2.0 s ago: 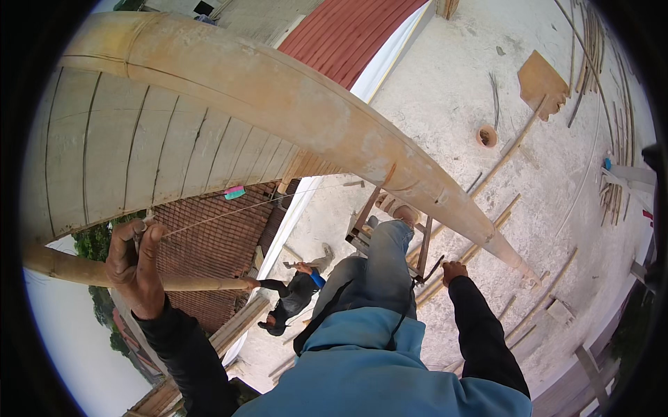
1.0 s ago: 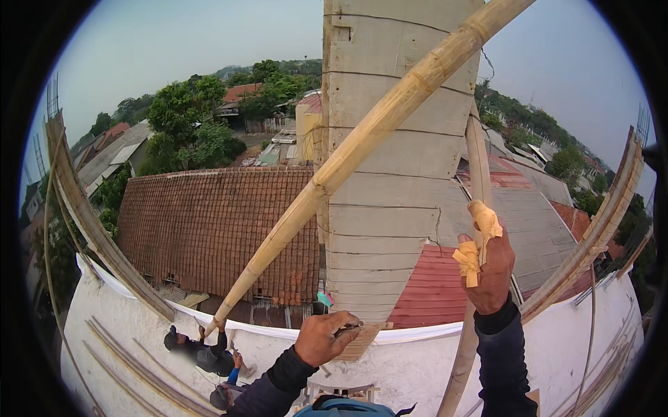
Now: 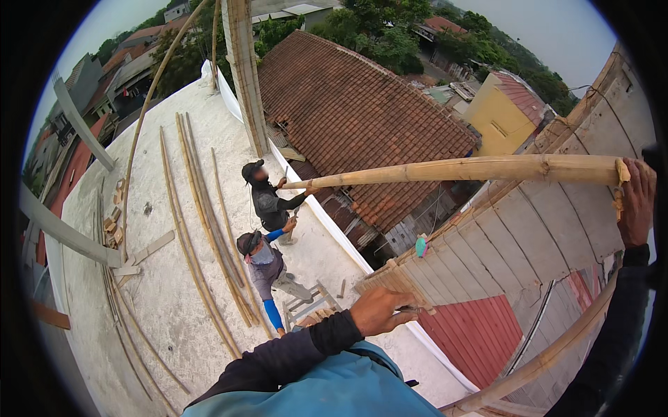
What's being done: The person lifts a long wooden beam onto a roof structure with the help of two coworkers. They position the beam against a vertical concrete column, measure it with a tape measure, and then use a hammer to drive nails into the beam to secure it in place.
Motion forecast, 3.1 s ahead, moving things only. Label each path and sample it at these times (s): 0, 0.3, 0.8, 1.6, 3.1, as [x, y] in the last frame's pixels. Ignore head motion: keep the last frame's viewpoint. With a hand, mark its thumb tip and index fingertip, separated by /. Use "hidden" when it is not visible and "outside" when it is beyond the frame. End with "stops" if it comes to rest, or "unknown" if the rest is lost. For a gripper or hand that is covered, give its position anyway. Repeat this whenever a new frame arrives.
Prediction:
long thick bamboo pole: [480, 168] [495, 175] [489, 192] [483, 199] [518, 180]
small bunch of metal nails: [407, 309] [398, 306] [390, 311] [387, 308] [383, 304]
left hand: [414, 319]/[411, 309] [407, 316]/[403, 306] [399, 322]/[395, 312] [396, 317]/[394, 309] [393, 313]/[388, 306]
right hand: [632, 192]/[627, 163] [626, 201]/[622, 172] [619, 222]/[620, 198] [613, 230]/[615, 205] unknown

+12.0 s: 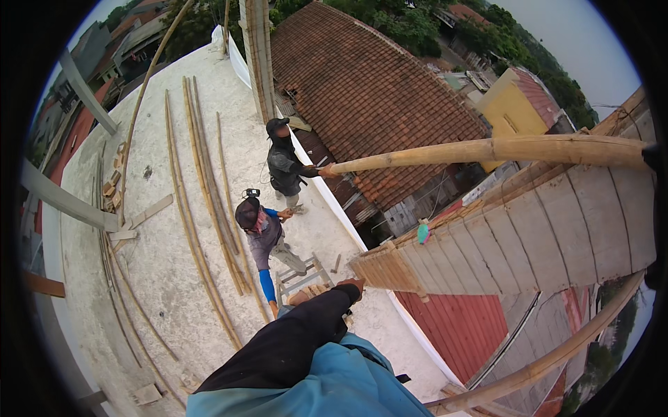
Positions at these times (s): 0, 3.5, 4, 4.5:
left hand: [355, 299]/[362, 279] [320, 299]/[318, 293] [317, 300]/[313, 295] [310, 299]/[308, 296]

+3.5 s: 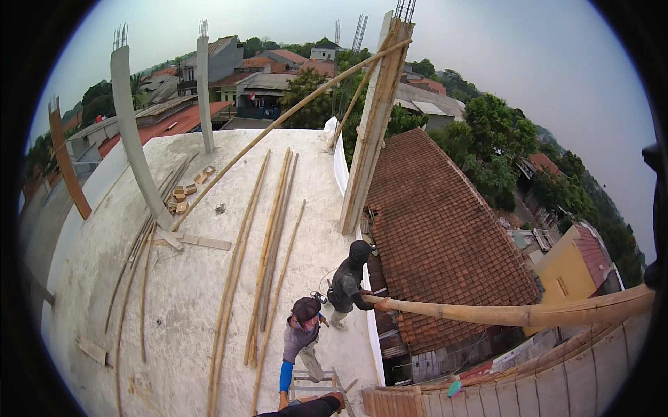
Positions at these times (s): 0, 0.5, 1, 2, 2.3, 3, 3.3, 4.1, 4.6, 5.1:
long thick bamboo pole: hidden hidden hidden [507, 326] [521, 294] [514, 324] [515, 341] [552, 384] [534, 388] [507, 373]
left hand: [338, 411]/[337, 406] [336, 411]/[333, 405] [329, 408]/[327, 405] [332, 400]/[325, 398] [332, 401]/[327, 397] [338, 398]/[333, 395] [341, 400]/[337, 396] [338, 393]/[333, 389] [332, 398]/[325, 394] [342, 404]/[338, 400]

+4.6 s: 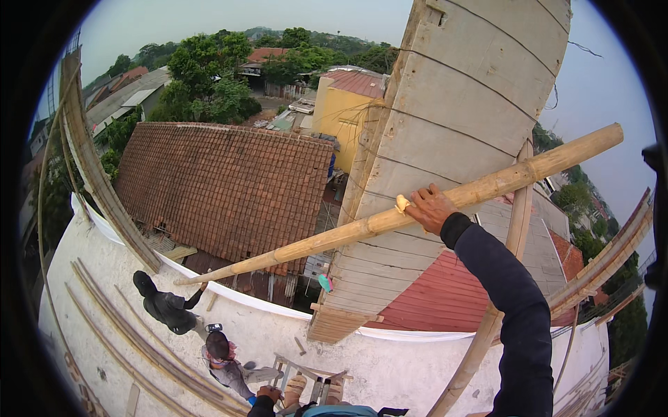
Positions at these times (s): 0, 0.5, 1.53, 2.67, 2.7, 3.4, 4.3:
long thick bamboo pole: [376, 224] [328, 244] [338, 246] [317, 248] stops
right hand: [418, 211]/[411, 205] [431, 221]/[417, 203] [433, 220]/[421, 207] [333, 326]/[329, 319] [332, 332]/[329, 324] [333, 359]/[329, 350] [330, 359]/[330, 349]

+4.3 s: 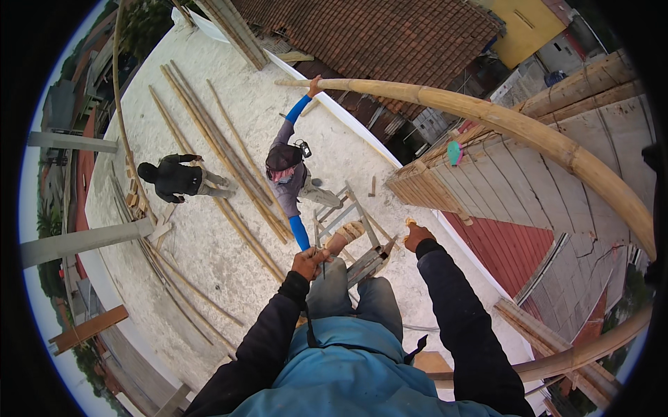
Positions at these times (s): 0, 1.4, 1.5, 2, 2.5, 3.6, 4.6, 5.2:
wooden-handled hammer: [373, 187] [373, 187] [373, 187] [373, 187] [373, 187] [373, 187] [376, 231] [425, 222]
small bunch of metal nails: [323, 265] [320, 264] [319, 264] [316, 262] [315, 262] [324, 288] [310, 293] [329, 279]
left hand: [326, 252]/[327, 254] [329, 266]/[325, 264] [328, 266]/[323, 266] [325, 263]/[321, 263] [324, 264]/[320, 264] [331, 291]/[326, 287] [316, 294]/[314, 291] [336, 283]/[336, 278]
right hand: [404, 240]/[411, 227] [398, 271]/[402, 261] [403, 266]/[409, 255] [402, 281]/[411, 270] [403, 265]/[410, 253] [388, 241]/[388, 236] [386, 230]/[389, 227] [442, 216]/[442, 209]

